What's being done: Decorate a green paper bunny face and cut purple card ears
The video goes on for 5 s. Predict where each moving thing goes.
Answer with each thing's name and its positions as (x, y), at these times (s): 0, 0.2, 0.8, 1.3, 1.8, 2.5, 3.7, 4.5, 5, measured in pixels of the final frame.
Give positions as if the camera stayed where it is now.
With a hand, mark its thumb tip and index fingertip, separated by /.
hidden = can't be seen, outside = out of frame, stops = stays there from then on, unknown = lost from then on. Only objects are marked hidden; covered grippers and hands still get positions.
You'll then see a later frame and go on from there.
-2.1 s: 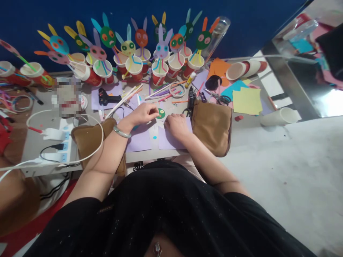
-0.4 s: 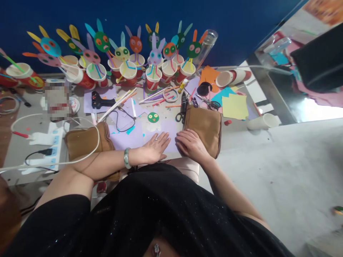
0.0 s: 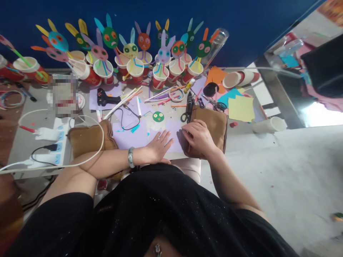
small red cap: (233, 125) (233, 125) hidden hidden (173, 127) (166, 124) stops
left hand: (169, 162)/(172, 139) (169, 161)/(172, 138) (169, 159)/(171, 139) (170, 159)/(170, 138) (170, 158)/(169, 140) (164, 142)/(166, 139) (163, 145)/(164, 140) (169, 146)/(164, 138) (168, 146)/(164, 139)
right hand: (183, 131)/(179, 130) (177, 123)/(173, 122) (212, 115)/(211, 116) (234, 122)/(235, 122) (171, 128)/(170, 126) (166, 127)/(164, 125) (201, 99)/(196, 101) (207, 102)/(207, 101) (209, 105)/(202, 99)

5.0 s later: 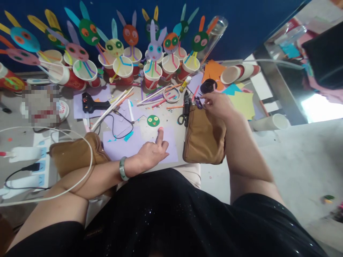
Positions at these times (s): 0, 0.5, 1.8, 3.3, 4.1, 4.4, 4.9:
left hand: (165, 153)/(161, 144) (166, 153)/(161, 144) (167, 151)/(164, 143) (164, 152)/(161, 143) (164, 151)/(161, 145) (163, 149)/(159, 148) (160, 148)/(159, 150)
right hand: (207, 104)/(199, 98) (208, 98)/(209, 96) (146, 126)/(135, 124) (188, 118)/(186, 114) (183, 113)/(184, 113) (173, 113)/(172, 113) (168, 128)/(169, 127)

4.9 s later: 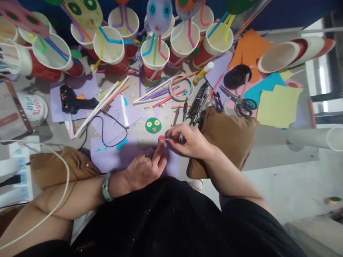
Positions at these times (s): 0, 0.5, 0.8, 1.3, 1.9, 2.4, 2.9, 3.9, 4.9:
black and clear pen: (184, 120) (180, 121) (181, 120) (195, 125) (190, 131) (185, 137) (185, 137) (177, 155) (176, 156)
left hand: (158, 160)/(157, 161) (159, 159)/(158, 159) (165, 165)/(160, 157) (160, 161)/(155, 159) (160, 157)/(153, 156) (159, 157)/(152, 157) (158, 157)/(152, 157) (155, 155)/(156, 151) (153, 155)/(155, 151)
right hand: (169, 139)/(171, 137) (166, 140)/(169, 139) (173, 135)/(166, 135) (188, 123)/(186, 122) (179, 131)/(179, 134) (174, 139)/(176, 139) (173, 139)/(175, 140) (167, 151)/(168, 152) (167, 152)/(168, 153)

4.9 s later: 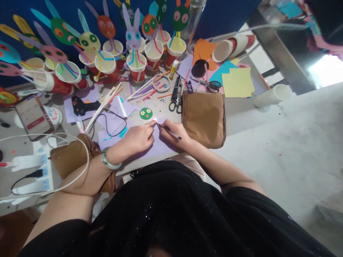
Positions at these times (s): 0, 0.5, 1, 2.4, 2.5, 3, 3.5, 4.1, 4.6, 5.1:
black and clear pen: (169, 131) (176, 107) (152, 106) (159, 106) (159, 106) (168, 114) (171, 113) (172, 116) (170, 118) (170, 118)
left hand: (151, 134)/(152, 135) (155, 138)/(153, 137) (160, 140)/(157, 138) (159, 140)/(158, 137) (159, 140)/(158, 137) (154, 139)/(157, 137) (158, 138)/(160, 137) (154, 139)/(158, 137) stops
right hand: (161, 129)/(163, 131) (164, 114)/(165, 113) (150, 116)/(151, 117) (155, 114)/(156, 114) (156, 114)/(157, 114) (158, 118)/(155, 116) (157, 119)/(157, 116) (159, 120)/(159, 118) (157, 122)/(158, 120) (157, 122)/(157, 120)

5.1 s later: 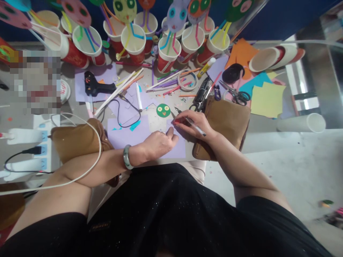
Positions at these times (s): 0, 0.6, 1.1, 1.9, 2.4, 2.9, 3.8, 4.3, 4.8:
black and clear pen: (191, 122) (197, 118) (184, 104) (195, 103) (181, 103) (181, 107) (201, 120) (197, 131) (194, 135)
right hand: (175, 123)/(175, 121) (182, 121)/(180, 115) (175, 107)/(179, 113) (181, 105)/(183, 111) (171, 111)/(175, 115) (175, 107)/(180, 114) (186, 116)/(187, 125) (184, 125)/(185, 130) (181, 129)/(182, 132)

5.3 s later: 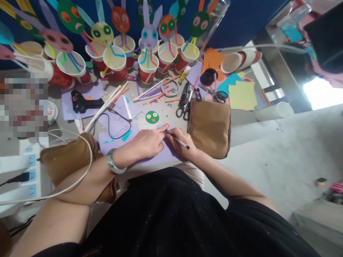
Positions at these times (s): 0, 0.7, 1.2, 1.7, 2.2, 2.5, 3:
black and clear pen: (177, 140) (182, 137) (187, 126) (184, 113) (168, 109) (160, 107) (165, 104)
left hand: (159, 141)/(163, 139) (160, 141)/(162, 139) (160, 141)/(162, 139) (161, 144)/(163, 141) (165, 146)/(166, 143) stops
right hand: (167, 135)/(167, 137) (172, 132)/(173, 135) (173, 123)/(177, 129) (170, 112)/(176, 117) (157, 118)/(164, 122) (156, 120)/(163, 125) (158, 118)/(168, 120)

